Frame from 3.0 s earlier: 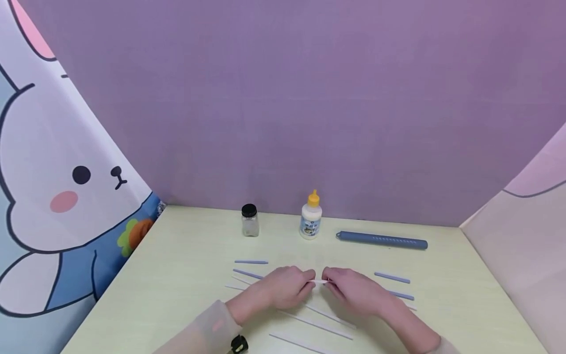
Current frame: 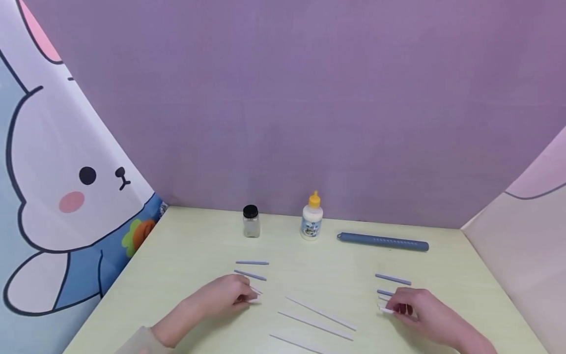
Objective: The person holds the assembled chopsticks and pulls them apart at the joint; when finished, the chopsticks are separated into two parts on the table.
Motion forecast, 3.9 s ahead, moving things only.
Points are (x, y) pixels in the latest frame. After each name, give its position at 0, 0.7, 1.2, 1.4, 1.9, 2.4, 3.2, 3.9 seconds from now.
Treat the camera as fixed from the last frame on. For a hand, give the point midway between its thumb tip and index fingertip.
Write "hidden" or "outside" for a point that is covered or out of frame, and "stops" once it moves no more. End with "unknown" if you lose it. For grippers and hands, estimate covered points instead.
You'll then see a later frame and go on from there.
white chopstick half: (250, 301) (247, 288) (240, 289) (237, 289) (237, 289) (237, 289) hidden hidden
white chopstick half: (303, 305) (303, 305) (303, 305) (303, 305) (311, 310) (312, 287) stops
white chopstick half: (339, 322) (339, 322) (339, 322) (339, 322) (325, 315) (325, 288) (324, 281) (324, 283)
left hand: (248, 304) (251, 290) (280, 291) (298, 299) (308, 307) (309, 290) (308, 285) (306, 286)
right hand: (389, 315) (389, 314) (365, 304) (346, 304) (325, 316) (322, 293) stops

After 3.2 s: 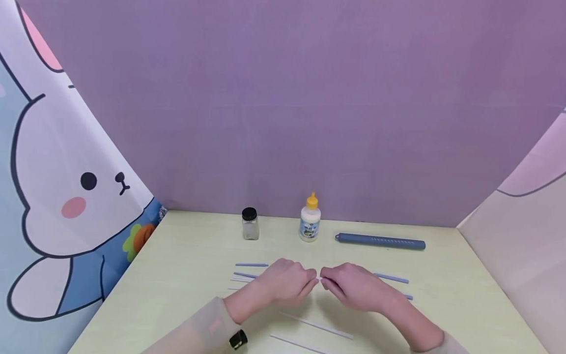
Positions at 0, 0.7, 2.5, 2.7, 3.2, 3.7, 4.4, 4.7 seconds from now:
white chopstick half: (314, 278) (313, 281) (268, 270) (266, 274) (255, 281) (252, 295) (251, 293) (247, 292)
white chopstick half: (323, 279) (323, 282) (385, 251) (388, 254) (394, 284) (389, 308) (389, 317) (392, 318)
left hand: (308, 284) (305, 285) (262, 276) (258, 279) (255, 285) (248, 295) (251, 292) (271, 294)
right hand: (324, 287) (324, 288) (384, 261) (390, 265) (391, 288) (387, 312) (382, 317) (363, 308)

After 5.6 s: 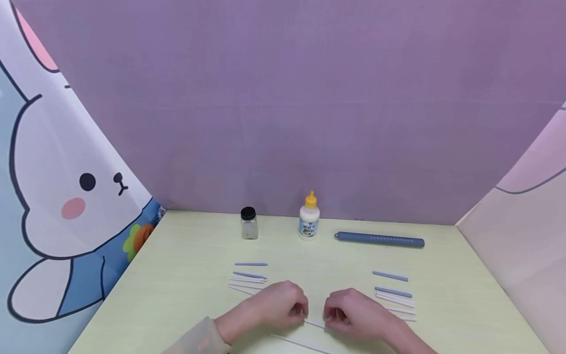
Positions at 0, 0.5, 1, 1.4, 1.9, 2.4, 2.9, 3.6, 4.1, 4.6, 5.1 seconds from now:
white chopstick half: (307, 322) (308, 320) (310, 282) stops
white chopstick half: (325, 327) (323, 323) (324, 282) stops
left hand: (302, 318) (302, 318) (306, 286) (302, 286) (302, 285) (303, 287) (301, 287) (304, 283) (302, 288) stops
right hand: (325, 324) (324, 322) (320, 289) (321, 289) stops

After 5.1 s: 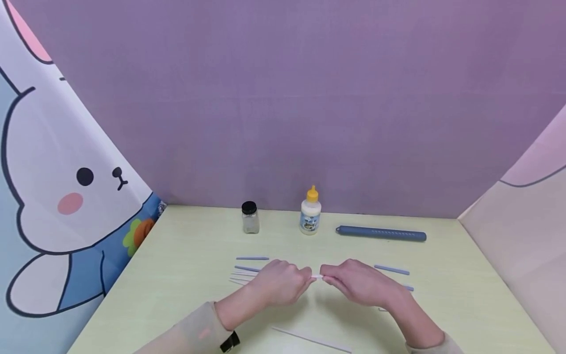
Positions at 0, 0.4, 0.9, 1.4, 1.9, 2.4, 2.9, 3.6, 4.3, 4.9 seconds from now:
white chopstick half: (313, 276) (313, 279) (314, 276) (316, 274) (315, 276) (315, 280) (257, 274) (247, 292) stops
white chopstick half: (323, 277) (323, 280) (325, 278) (324, 274) (324, 277) (324, 281) (390, 261) (400, 300) (392, 320) (389, 314)
left hand: (304, 282) (304, 285) (305, 280) (306, 279) (306, 282) (305, 285) (250, 280) (246, 296) stops
right hand: (327, 285) (328, 287) (329, 284) (328, 282) (328, 285) (329, 288) (393, 272) (401, 302) (390, 322) (389, 316)

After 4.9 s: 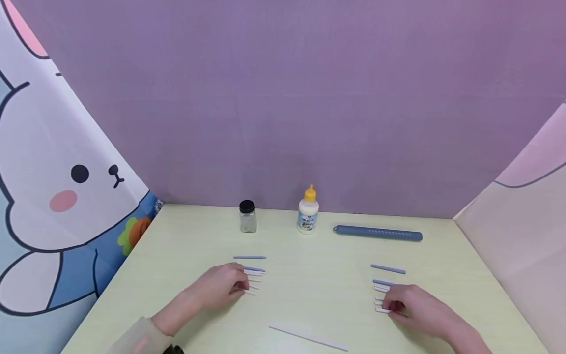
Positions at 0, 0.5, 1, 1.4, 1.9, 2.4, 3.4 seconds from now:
white chopstick half: (386, 311) (391, 313) (397, 315) (402, 317) (402, 317) hidden hidden
white chopstick: (309, 338) (309, 338) (309, 338) (308, 338) (309, 293) (311, 286) (313, 291)
left hand: (241, 293) (267, 302) (291, 326) (290, 333) (297, 298) (298, 292) (300, 297)
right hand: (385, 314) (369, 308) (335, 322) (325, 340) (317, 302) (319, 294) (324, 299)

